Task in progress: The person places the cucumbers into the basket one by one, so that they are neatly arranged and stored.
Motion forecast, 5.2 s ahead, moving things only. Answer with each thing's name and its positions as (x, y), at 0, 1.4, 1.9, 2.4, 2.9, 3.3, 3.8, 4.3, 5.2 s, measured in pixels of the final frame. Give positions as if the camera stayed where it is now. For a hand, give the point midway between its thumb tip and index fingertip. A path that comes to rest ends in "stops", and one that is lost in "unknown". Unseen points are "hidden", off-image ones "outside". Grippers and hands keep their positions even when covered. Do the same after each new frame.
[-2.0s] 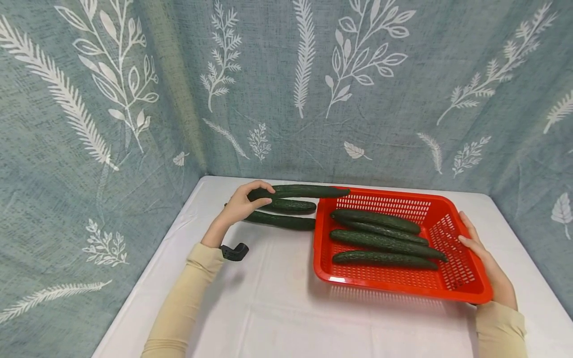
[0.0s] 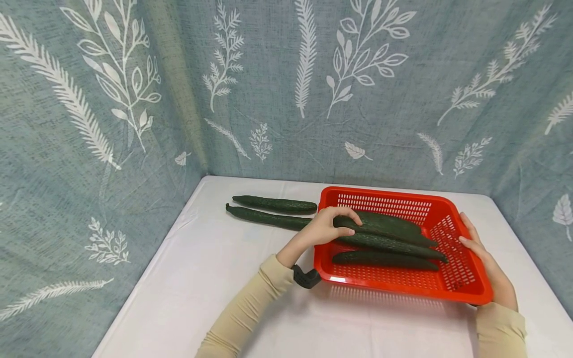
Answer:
dark green cucumber: (384, 231) (396, 262) (391, 267) (388, 280) stops
left hand: (344, 228) (360, 258) (358, 261) (356, 260) (359, 257) (359, 248) (347, 236) (326, 224) (290, 220)

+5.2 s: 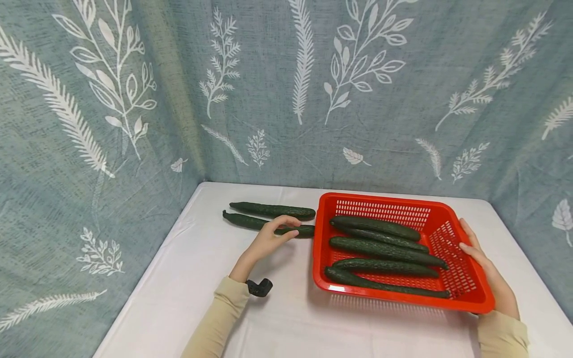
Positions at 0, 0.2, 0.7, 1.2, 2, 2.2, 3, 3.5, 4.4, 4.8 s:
left hand: (288, 227) (282, 228) (267, 227) (256, 228) (248, 230) (248, 231) (247, 227) (245, 229) (239, 229) (235, 227)

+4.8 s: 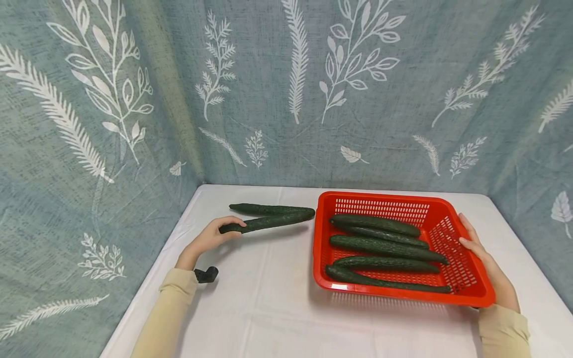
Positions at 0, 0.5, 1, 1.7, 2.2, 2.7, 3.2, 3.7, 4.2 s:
dark green cucumber: (261, 224) (257, 217) (264, 213) (291, 212) (310, 213) (333, 215) (356, 219) (377, 224) (390, 239)
left hand: (235, 228) (231, 223) (236, 220) (261, 216) (279, 217) (300, 218) (322, 219) (341, 225) (351, 237)

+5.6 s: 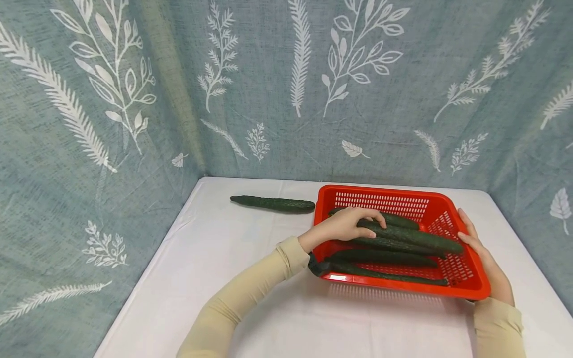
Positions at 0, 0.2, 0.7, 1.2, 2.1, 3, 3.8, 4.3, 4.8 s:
dark green cucumber: (405, 236) (405, 236) (400, 240) (394, 244) (383, 259) stops
left hand: (366, 231) (366, 231) (362, 234) (358, 239) (360, 236) (348, 222) (317, 209) (299, 207) (286, 204)

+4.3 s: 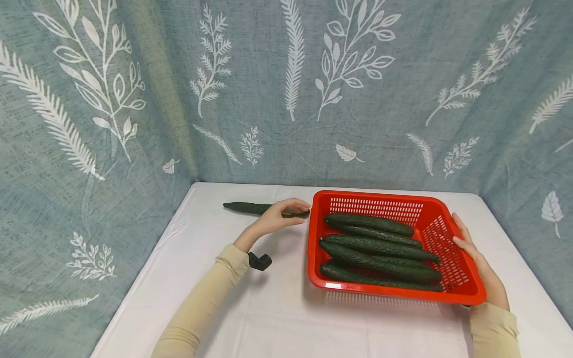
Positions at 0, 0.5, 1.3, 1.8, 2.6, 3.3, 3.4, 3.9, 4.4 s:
left hand: (295, 212) (281, 209) (264, 208) (258, 208) (252, 209) (254, 208) (254, 208) (255, 203) (254, 199)

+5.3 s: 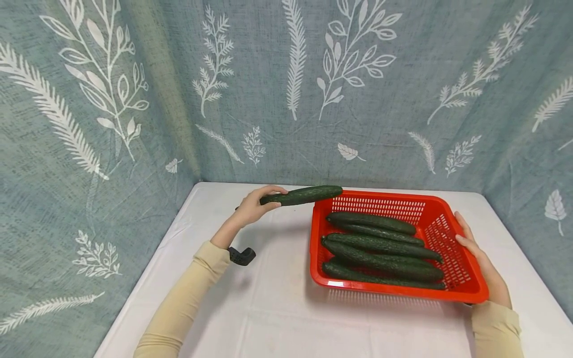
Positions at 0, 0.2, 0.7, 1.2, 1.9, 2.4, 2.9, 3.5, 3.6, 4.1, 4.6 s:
dark green cucumber: (290, 198) (298, 199) (316, 200) (334, 202) (357, 205) (371, 211) (380, 214) (383, 222) (384, 223) (380, 227) (381, 240)
left hand: (274, 197) (281, 198) (298, 198) (314, 200) (336, 203) (350, 209) (359, 212) (364, 219) (364, 221) (361, 225) unknown

